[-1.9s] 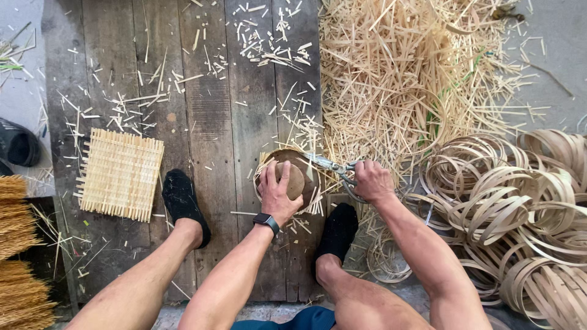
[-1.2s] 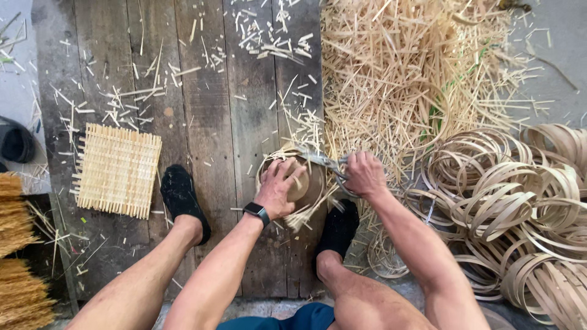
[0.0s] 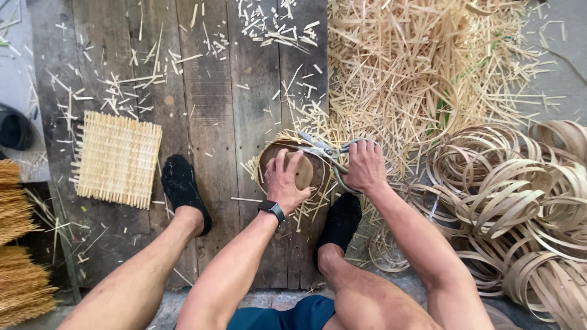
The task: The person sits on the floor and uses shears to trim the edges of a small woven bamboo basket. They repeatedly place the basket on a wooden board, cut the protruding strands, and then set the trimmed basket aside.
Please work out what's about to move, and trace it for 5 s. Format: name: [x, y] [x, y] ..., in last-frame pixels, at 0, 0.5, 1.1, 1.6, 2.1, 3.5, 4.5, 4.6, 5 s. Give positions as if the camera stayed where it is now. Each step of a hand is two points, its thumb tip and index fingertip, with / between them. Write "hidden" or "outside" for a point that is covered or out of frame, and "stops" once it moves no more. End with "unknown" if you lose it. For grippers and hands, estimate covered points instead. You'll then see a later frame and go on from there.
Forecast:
metal shears: [332, 154] [336, 157] [339, 157] [337, 156] [330, 156] [371, 139] stops
round wooden mold with knob: [293, 171] [294, 172] [292, 171] [294, 174] [294, 181] [294, 182] [292, 185] [291, 184] [289, 175]
small round woven bamboo basket: [293, 173] [295, 174] [292, 172] [295, 175] [295, 181] [295, 183] [295, 187] [293, 187] [290, 178]
left hand: [308, 189]/[301, 152] [304, 200]/[306, 159] [305, 192]/[303, 159] [309, 193]/[302, 155] [294, 210]/[313, 171] [301, 176]/[289, 147] [266, 178]/[263, 177] [265, 176]/[262, 176] [273, 198]/[276, 195]
right hand: [344, 168]/[357, 153] [354, 156]/[359, 155] [352, 164]/[365, 155] [344, 165]/[360, 150] [345, 166]/[357, 155] [371, 162]/[394, 151] [320, 184]/[327, 190] [321, 181]/[324, 185] [319, 187]/[321, 185]

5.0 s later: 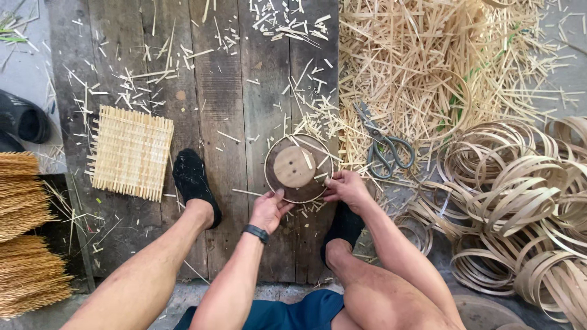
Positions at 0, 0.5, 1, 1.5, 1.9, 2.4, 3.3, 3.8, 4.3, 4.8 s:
round wooden mold with knob: [297, 168] [309, 168] [346, 179] [374, 187] [322, 160] [293, 145] hidden hidden hidden hidden
small round woven bamboo basket: [298, 169] [297, 160] [289, 165] outside outside hidden hidden hidden hidden hidden
woven bamboo mat (basket body): [131, 153] [131, 153] [131, 153] [131, 153] [131, 153] [123, 137] [241, 137] [279, 148] [286, 146] [279, 144]
thin bamboo hoop: [435, 104] [435, 104] [435, 104] [435, 104] [435, 104] [435, 104] hidden hidden hidden [427, 83]
left hand: [280, 189]/[283, 187] [287, 184]/[279, 168] [266, 151]/[264, 149] [244, 2]/[253, 14] [300, 149]/[299, 148] [164, 155]/[135, 146] [234, 173]/[240, 161] [255, 150]/[249, 145] [255, 151]/[241, 141] [243, 138]/[222, 118]
right hand: [327, 180]/[329, 178] [316, 178]/[332, 159] [357, 186]/[356, 163] [391, 193]/[383, 174] [351, 148]/[329, 150] [326, 166]/[323, 170] [334, 148]/[319, 149] [313, 149]/[320, 141] [397, 131]/[404, 125] [405, 124]/[406, 123]

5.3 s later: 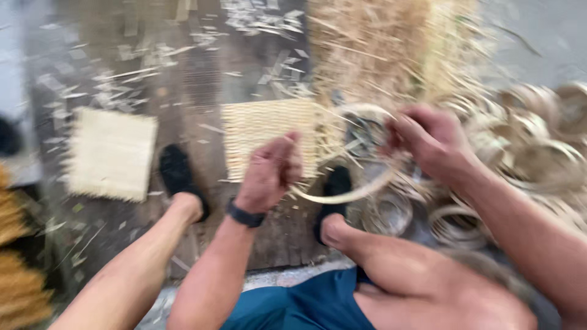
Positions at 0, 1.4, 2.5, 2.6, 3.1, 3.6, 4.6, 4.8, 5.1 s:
woven bamboo mat (basket body): [270, 139] [270, 139] [270, 139] [270, 139] [270, 139] [270, 139] [271, 147] [271, 150] [271, 152]
thin bamboo hoop: [344, 154] [276, 168] [270, 149] [270, 149] [270, 152] [269, 151] [264, 138] [266, 141] [268, 146]
left hand: [288, 142]/[299, 136] [219, 130]/[231, 142] [239, 149]/[237, 140] [239, 150]/[237, 143] [239, 156]/[238, 151] [240, 157]/[235, 153] [262, 118]/[263, 117] [259, 120]/[261, 123] [260, 119]/[257, 126]
right hand: [396, 122]/[386, 127] [331, 130]/[317, 145] [304, 144]/[308, 140] [304, 143]/[308, 140] [302, 141]/[305, 136] [302, 140]/[305, 136] [274, 125]/[272, 109] [272, 118]/[273, 119] [280, 106]/[277, 107]

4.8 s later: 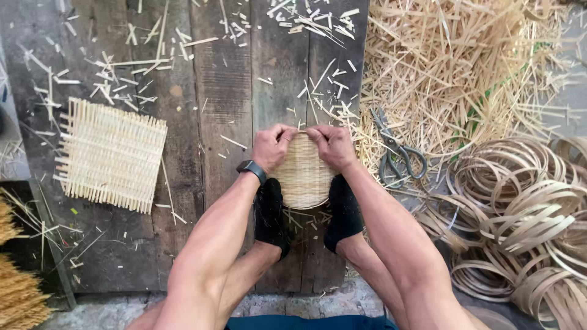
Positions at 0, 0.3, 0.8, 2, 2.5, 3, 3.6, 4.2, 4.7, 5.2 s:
metal shears: [395, 149] [395, 149] [395, 149] [365, 159] [369, 157] [365, 158] [363, 160] [362, 160] [364, 162] [367, 163]
round wooden mold with knob: hidden hidden [312, 179] [323, 172] [324, 175] [326, 178] [323, 182] stops
woven bamboo mat (basket body): [304, 170] [303, 173] [313, 183] [323, 171] [325, 174] [327, 177] [324, 181] stops
thin bamboo hoop: [304, 171] [303, 173] [312, 182] [323, 172] [325, 175] [326, 178] [323, 182] stops
left hand: [294, 131]/[293, 133] [293, 126]/[287, 132] [293, 207]/[304, 203] [337, 194]/[328, 154] [335, 201]/[339, 164] [339, 203]/[336, 160] [333, 209]/[337, 160] [327, 212]/[342, 171] [338, 206]/[342, 166] [336, 209]/[340, 167]
right hand: [310, 132]/[310, 131] [325, 123]/[320, 122] [438, 190]/[439, 187] [397, 167]/[398, 164] [388, 168]/[400, 159] [382, 174]/[396, 160] [385, 169]/[394, 161] [381, 173]/[391, 159] [383, 171]/[391, 162] [388, 172]/[396, 166]

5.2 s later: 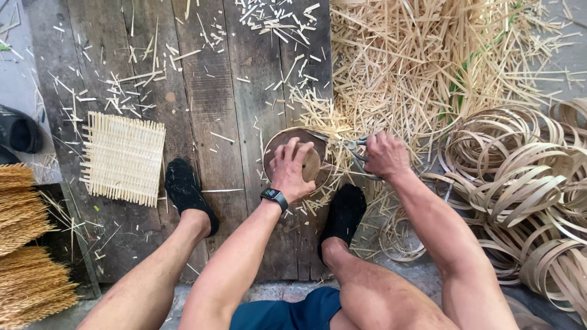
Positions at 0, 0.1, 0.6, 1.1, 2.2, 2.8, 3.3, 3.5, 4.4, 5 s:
metal shears: [347, 144] [347, 145] [350, 140] [385, 117] stops
round wooden mold with knob: [297, 160] [297, 161] [298, 162] [302, 160] [302, 180] [295, 168] [301, 176] [308, 170] [339, 172] [283, 145]
woven bamboo mat (basket body): [297, 160] [297, 161] [298, 162] [302, 160] [302, 179] [295, 170] [289, 163] [299, 158] outside hidden
thin bamboo hoop: [297, 160] [297, 161] [298, 162] [302, 160] [302, 179] [295, 170] [289, 163] [299, 158] outside hidden
left hand: [313, 185]/[312, 144] [313, 186]/[312, 144] [318, 186]/[317, 147] [318, 184]/[308, 141] [275, 168]/[272, 167] [271, 184]/[277, 182] [278, 181]/[273, 169] [291, 173]/[289, 154] [245, 36]/[247, 37] [238, 142]/[233, 135]
right hand: [368, 152]/[376, 145] [365, 151]/[375, 140] [360, 152]/[378, 140] [379, 144]/[400, 135] [332, 173]/[334, 175] [324, 182]/[323, 184] [313, 177]/[324, 159] [300, 176]/[315, 157] [351, 177]/[345, 165] [304, 151]/[303, 154]

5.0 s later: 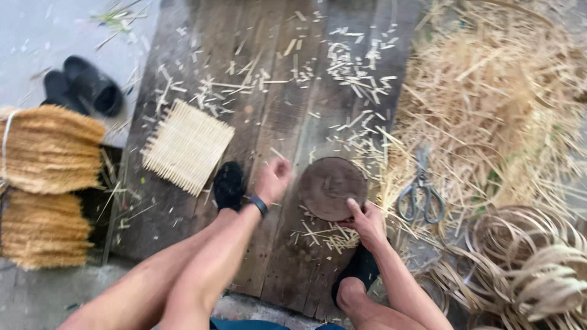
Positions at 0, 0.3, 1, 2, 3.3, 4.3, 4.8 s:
square woven bamboo mat: [188, 147] [192, 144] [207, 111] [345, 209] [330, 201] [339, 193] [338, 191]
left hand: [290, 174]/[286, 167] [216, 169]/[194, 153] [218, 152]/[218, 135] [338, 202]/[352, 164] [305, 234]/[299, 228] [304, 199]/[301, 190] [298, 183]/[281, 164]
right hand: [353, 200]/[347, 202] [354, 217]/[346, 227] [368, 210]/[360, 215] [363, 209]/[380, 186] [365, 195]/[371, 189] [372, 209]/[376, 205] [460, 202]/[462, 199]

